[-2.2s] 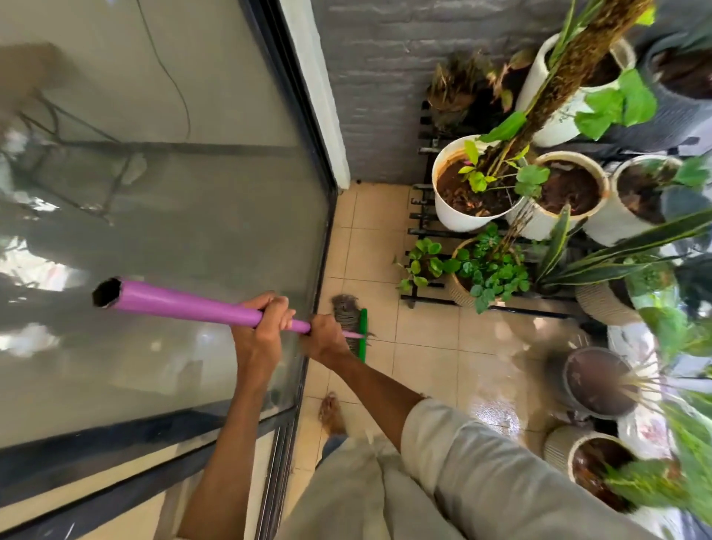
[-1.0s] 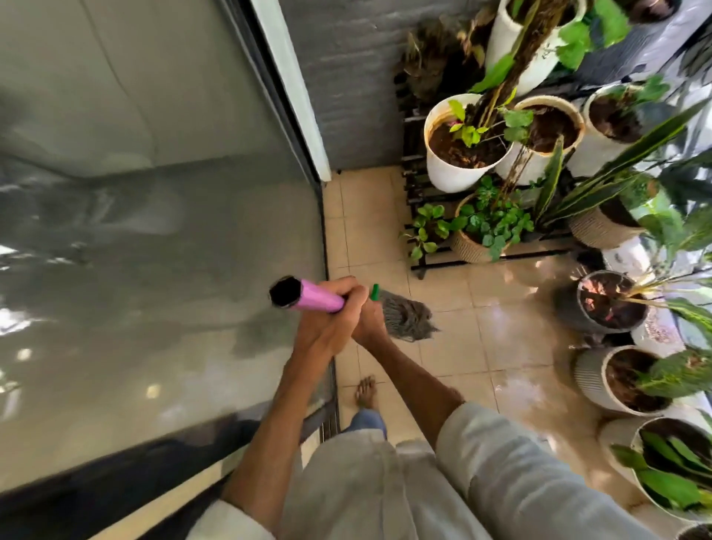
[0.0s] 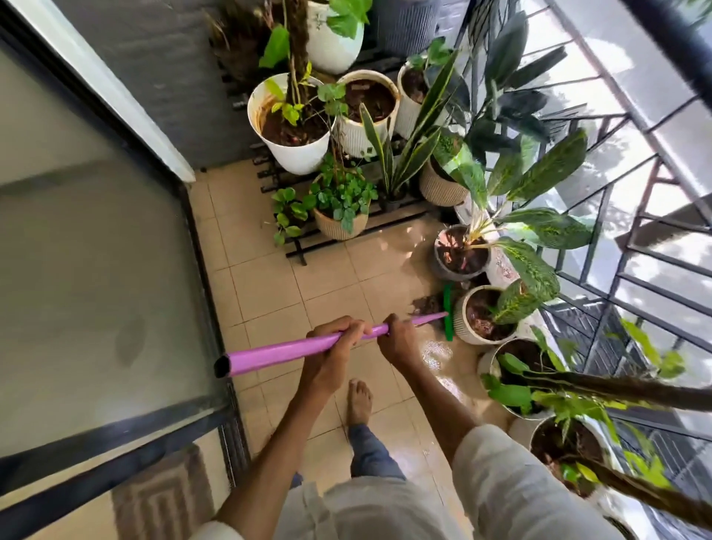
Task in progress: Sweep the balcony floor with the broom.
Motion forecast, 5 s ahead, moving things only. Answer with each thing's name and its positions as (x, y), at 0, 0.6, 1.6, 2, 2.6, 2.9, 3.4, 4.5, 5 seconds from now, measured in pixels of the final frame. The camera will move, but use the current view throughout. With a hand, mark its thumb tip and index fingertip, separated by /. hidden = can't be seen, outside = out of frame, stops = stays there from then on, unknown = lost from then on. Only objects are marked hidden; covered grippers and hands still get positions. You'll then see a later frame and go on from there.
purple-handled mop with green clamp: (377, 331) (151, 401) (362, 412) (202, 472) (232, 464) (381, 449) (325, 440) (342, 411) (415, 337)
left hand: (360, 324)/(370, 337) (142, 405)/(152, 420) (340, 424)/(352, 429) (173, 485)/(180, 495) (239, 483)/(243, 502) (370, 466)/(384, 475) (304, 447)/(307, 466) (334, 417)/(322, 432) (422, 319)/(405, 330)
right hand: (391, 330)/(392, 329) (178, 404)/(180, 405) (382, 403)/(383, 396) (224, 457)/(229, 451) (257, 452)/(265, 444) (393, 434)/(394, 425) (342, 436)/(342, 429) (360, 413)/(362, 411) (415, 352)/(426, 348)

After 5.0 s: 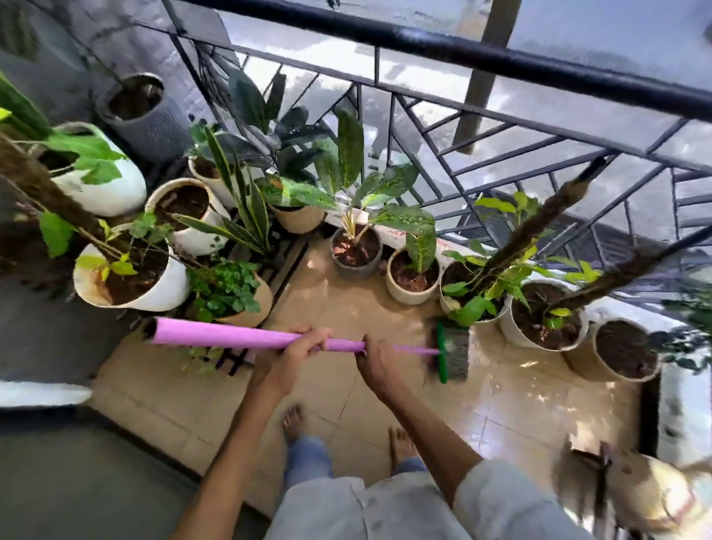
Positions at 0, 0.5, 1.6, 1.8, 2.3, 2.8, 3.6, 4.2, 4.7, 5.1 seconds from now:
purple-handled mop with green clamp: (345, 345) (167, 273) (429, 421) (454, 436) (436, 256) (449, 204) (655, 407) outside (663, 408) (642, 302)
left hand: (323, 332)/(324, 350) (125, 244)/(128, 259) (429, 395)/(421, 407) (461, 411)/(458, 421) (440, 213)/(437, 230) (459, 166)/(454, 184) outside/(684, 412) outside/(653, 536) outside outside
right hand: (362, 353)/(368, 342) (199, 289)/(210, 287) (439, 445)/(435, 442) (452, 463)/(451, 463) (436, 277)/(434, 279) (450, 233)/(440, 236) (631, 414)/(622, 414) outside (610, 424)/(613, 426) (584, 317)/(577, 318)

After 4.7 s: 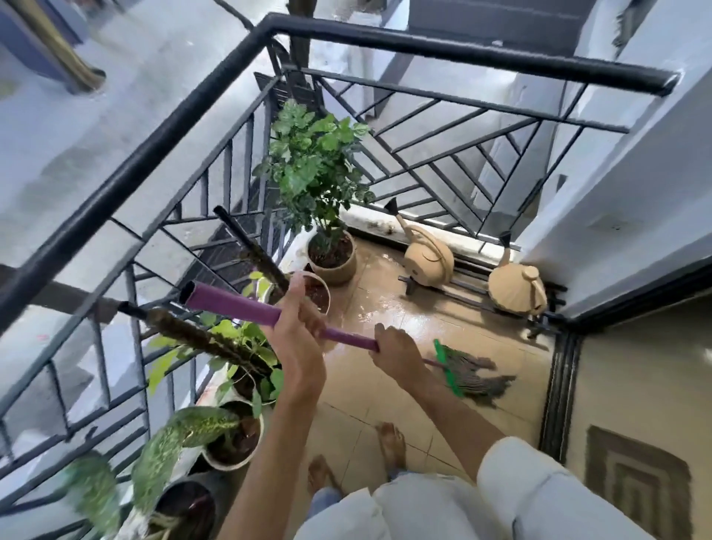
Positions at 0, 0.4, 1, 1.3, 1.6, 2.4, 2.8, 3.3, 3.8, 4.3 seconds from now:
purple-handled mop with green clamp: (354, 340) (259, 355) (290, 297) (315, 270) (369, 288) (456, 331) (347, 335) (213, 427) (261, 318) (334, 209)
left hand: (300, 281)/(301, 318) (216, 308)/(205, 346) (277, 257)/(269, 284) (348, 246)/(337, 268) (367, 271)/(360, 280) (442, 311)/(432, 330) (319, 340)/(317, 364) (151, 439)/(145, 480) (227, 292)/(229, 317) (322, 197)/(326, 202)
right hand: (372, 347)/(374, 340) (280, 359)/(281, 361) (302, 300)/(307, 309) (334, 270)/(335, 282) (382, 290)/(383, 290) (467, 338)/(469, 340) (366, 331)/(365, 329) (251, 409)/(258, 410) (293, 321)/(297, 324) (348, 216)/(348, 218)

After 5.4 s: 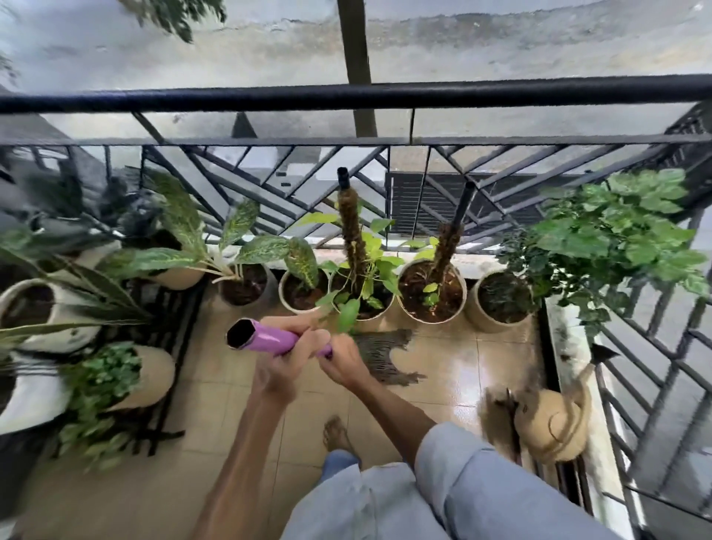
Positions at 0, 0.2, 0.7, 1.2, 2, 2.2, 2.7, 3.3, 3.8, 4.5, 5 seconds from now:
purple-handled mop with green clamp: (324, 350) (306, 362) (408, 351) (455, 284) (452, 332) (491, 324) (557, 334) (412, 324) (341, 314) (347, 316) (464, 283)
left hand: (324, 334)/(307, 357) (300, 359)/(280, 385) (404, 339)/(383, 365) (467, 266)/(451, 288) (484, 314)/(448, 320) (524, 308)/(492, 318) (573, 322)/(562, 339) (410, 305)/(400, 328) (326, 289)/(315, 315) (329, 280)/(309, 299) (481, 238)/(461, 250)
right hand: (325, 351)/(330, 348) (316, 364)/(323, 365) (416, 353)/(421, 355) (455, 290)/(459, 300) (443, 341)/(448, 350) (486, 330)/(489, 341) (554, 333)/(555, 338) (422, 332)/(425, 331) (348, 319)/(357, 324) (367, 326)/(375, 327) (459, 297)/(463, 306)

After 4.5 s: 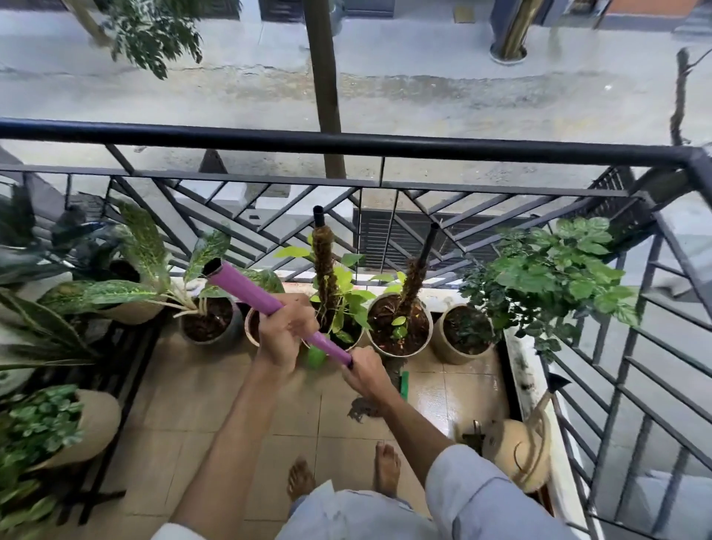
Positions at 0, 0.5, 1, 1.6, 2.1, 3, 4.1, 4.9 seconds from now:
purple-handled mop with green clamp: (330, 349) (442, 316) (446, 337) (522, 331) (529, 316) (264, 382) outside outside
left hand: (318, 313)/(296, 332) (458, 276)/(441, 286) (464, 310)/(451, 324) (574, 289)/(553, 318) (557, 282)/(543, 301) (209, 350)/(185, 384) outside outside
right hand: (347, 360)/(355, 360) (436, 330)/(439, 339) (445, 345)/(446, 346) (511, 351)/(510, 356) (523, 335)/(523, 341) (306, 386)/(312, 387) outside outside/(9, 439)

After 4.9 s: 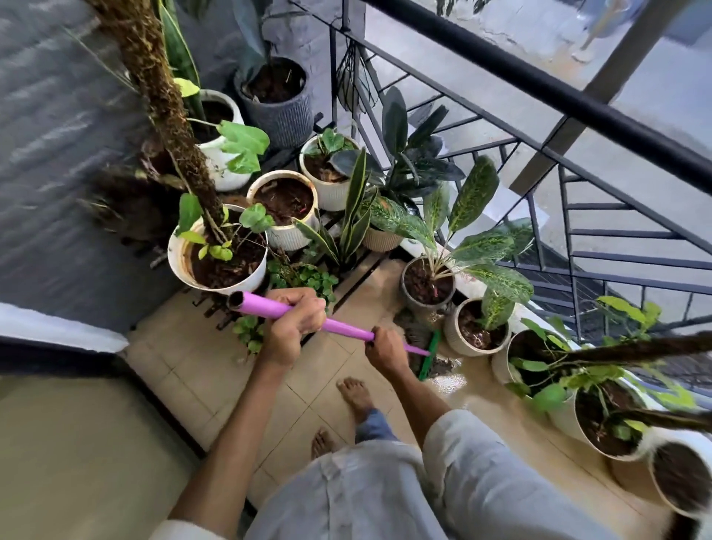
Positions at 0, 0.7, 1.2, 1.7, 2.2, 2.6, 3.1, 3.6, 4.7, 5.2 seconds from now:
purple-handled mop with green clamp: (349, 331) (367, 292) (300, 294) (312, 265) (279, 351) (259, 528) outside outside outside outside
left hand: (326, 298)/(306, 324) (345, 256)/(324, 284) (276, 245)/(261, 277) (276, 246)/(272, 278) (225, 361)/(238, 388) outside outside outside outside outside
right hand: (376, 338)/(379, 336) (389, 301)/(394, 301) (321, 303)/(326, 302) (334, 263)/(339, 264) (304, 339)/(302, 335) (291, 484)/(290, 474) outside (339, 485)/(337, 472) outside outside/(275, 533)

